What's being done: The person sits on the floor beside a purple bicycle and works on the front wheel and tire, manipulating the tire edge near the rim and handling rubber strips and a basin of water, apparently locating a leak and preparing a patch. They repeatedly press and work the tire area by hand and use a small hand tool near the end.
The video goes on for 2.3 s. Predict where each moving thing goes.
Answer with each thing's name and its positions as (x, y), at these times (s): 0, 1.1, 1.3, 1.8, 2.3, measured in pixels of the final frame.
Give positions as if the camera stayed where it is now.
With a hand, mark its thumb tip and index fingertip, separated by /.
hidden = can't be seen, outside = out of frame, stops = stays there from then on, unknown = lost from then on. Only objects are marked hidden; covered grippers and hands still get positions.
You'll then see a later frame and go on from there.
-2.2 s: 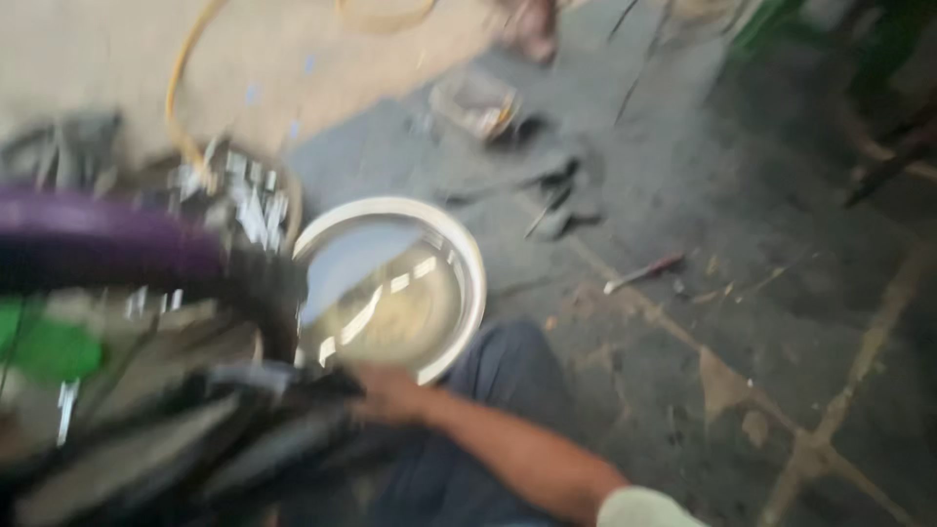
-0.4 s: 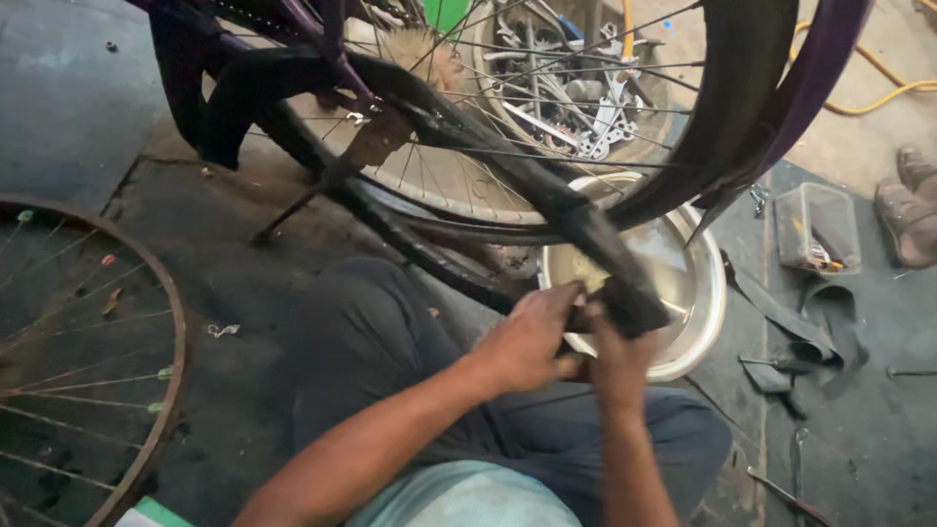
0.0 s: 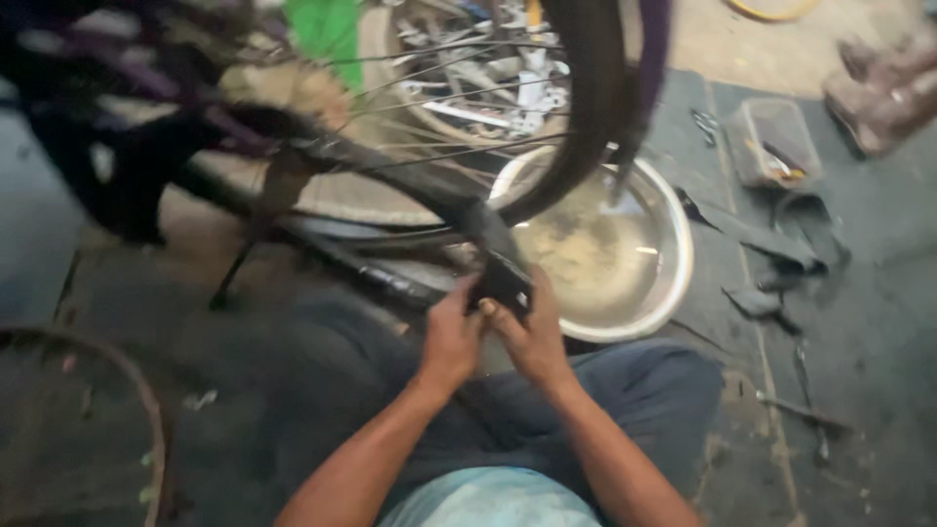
black rubber inner tube: (468, 212) (411, 232) (416, 229) (437, 223) (453, 218)
round steel basin: (590, 243) (617, 211) (624, 202) (636, 186) (618, 194)
left hand: (474, 306)/(473, 272) (429, 297)/(425, 282) (435, 295)/(431, 275) (468, 305)/(462, 271) (490, 309)/(486, 272)
right hand: (494, 301)/(504, 276) (585, 276)/(566, 266) (597, 267)/(577, 254) (596, 242)/(574, 238) (491, 280)/(489, 275)

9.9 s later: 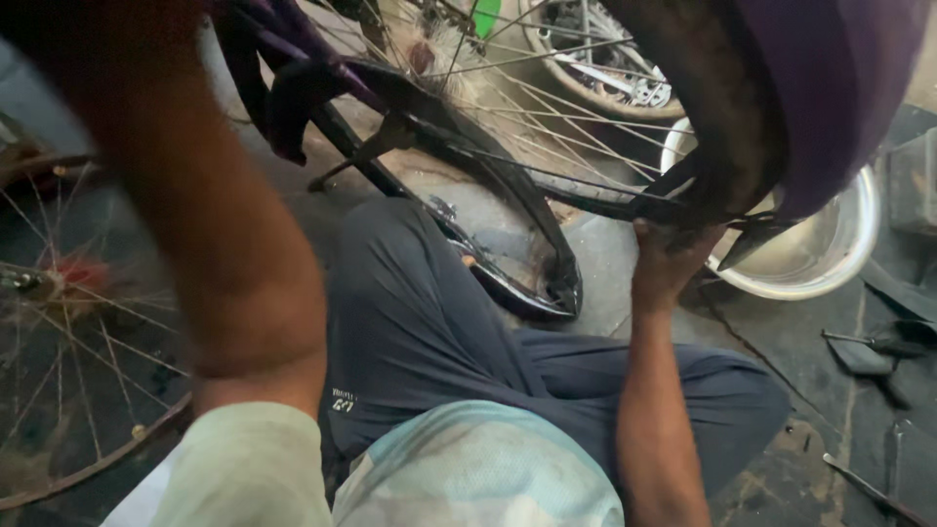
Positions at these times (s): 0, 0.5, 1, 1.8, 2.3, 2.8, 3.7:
black rubber inner tube: (550, 242) (550, 242) (550, 242) (550, 242) (550, 242) (550, 242) (494, 174)
purple bicycle: (417, 59) (421, 47) (413, 44) (394, 21) (411, 45) (433, 53) (408, 42)
right hand: (633, 217)/(700, 194) (639, 206)/(678, 185) (615, 215)/(646, 202) (613, 211)/(652, 193) (676, 222)/(670, 197) (659, 239)/(670, 226) (678, 198)/(734, 188)

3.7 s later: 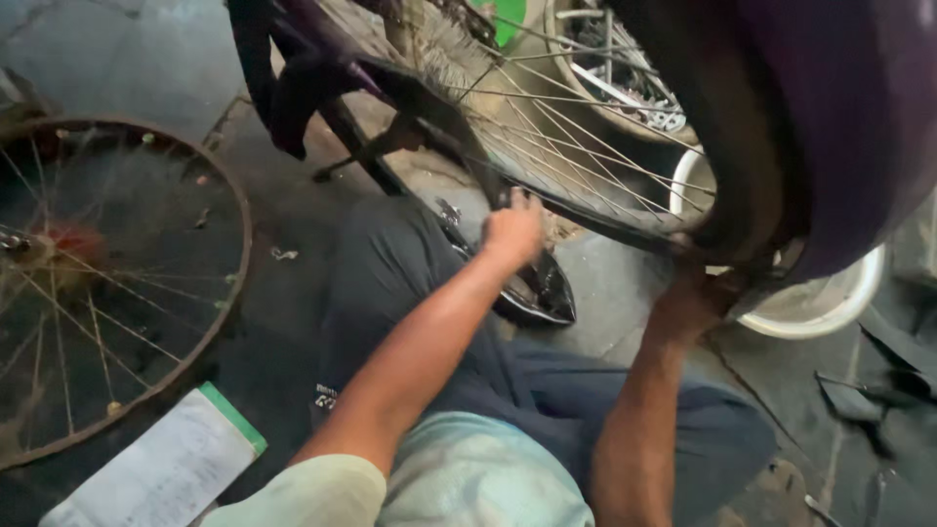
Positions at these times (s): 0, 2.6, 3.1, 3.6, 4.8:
black rubber inner tube: (495, 190) (573, 229) (568, 240) (606, 249) (597, 195)
purple bicycle: (417, 51) (479, 36) stops
right hand: (680, 236)/(738, 232) (709, 176)/(743, 158) (559, 270)/(586, 268) (597, 266)/(591, 260) (589, 241)/(585, 240)

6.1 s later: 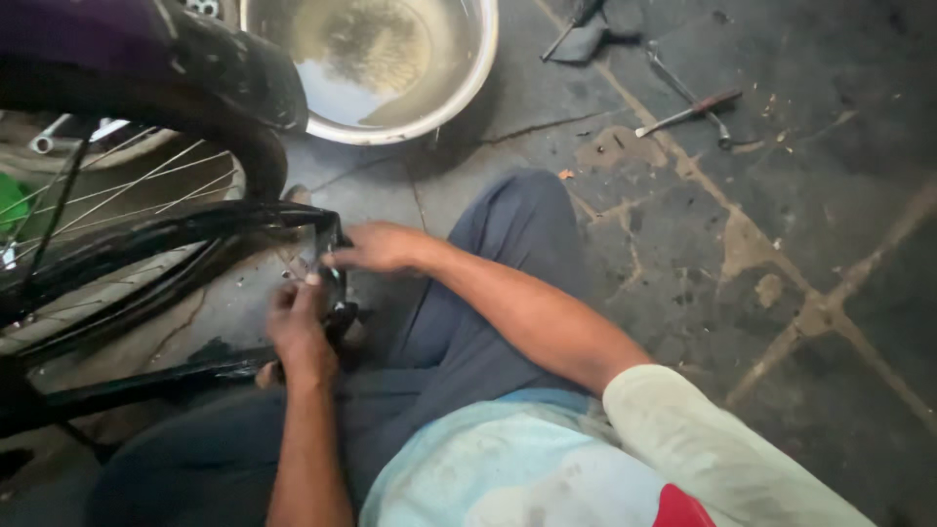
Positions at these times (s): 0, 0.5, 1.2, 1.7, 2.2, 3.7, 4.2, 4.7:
black rubber inner tube: (300, 222) (303, 205) (243, 170) (266, 172) (210, 247) (274, 197) (255, 175) (159, 186)
left hand: (311, 283)/(311, 284) (328, 265)/(325, 253) (24, 390)/outside outside outside (407, 239)/(404, 214) (360, 229)/(344, 195) (312, 204)/(295, 199)
right hand: (329, 264)/(344, 253) (334, 257)/(324, 237) (446, 113)/(438, 82) (427, 138)/(413, 111) (362, 196)/(333, 172) (319, 331)/(272, 289) (360, 214)/(353, 205) (266, 186)/(245, 173)

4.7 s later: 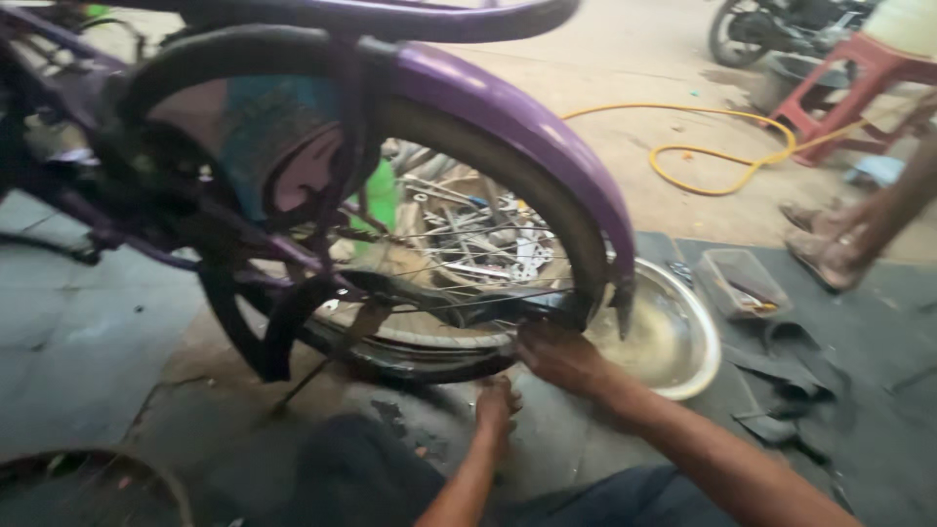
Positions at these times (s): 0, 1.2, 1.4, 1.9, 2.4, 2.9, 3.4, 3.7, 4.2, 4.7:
black rubber inner tube: (483, 315) (476, 318) (472, 322) (482, 318) (481, 327) (486, 329) (488, 330) (477, 333) (497, 335) (502, 329)
left hand: (522, 386)/(508, 375) (494, 348)/(505, 341) (495, 348)/(504, 339) (497, 363)/(467, 360) (525, 365)/(520, 361) (531, 372)/(527, 351) (530, 382)/(532, 355) (531, 393)/(527, 365) (536, 386)/(534, 359) (526, 375)/(519, 354)
right hand: (526, 355)/(520, 341) (538, 345)/(535, 339) (539, 352)/(541, 348) (535, 353)/(540, 355) (530, 364)/(527, 352) (552, 396)/(537, 369) (528, 346)/(545, 342) (536, 349)/(541, 340) stops

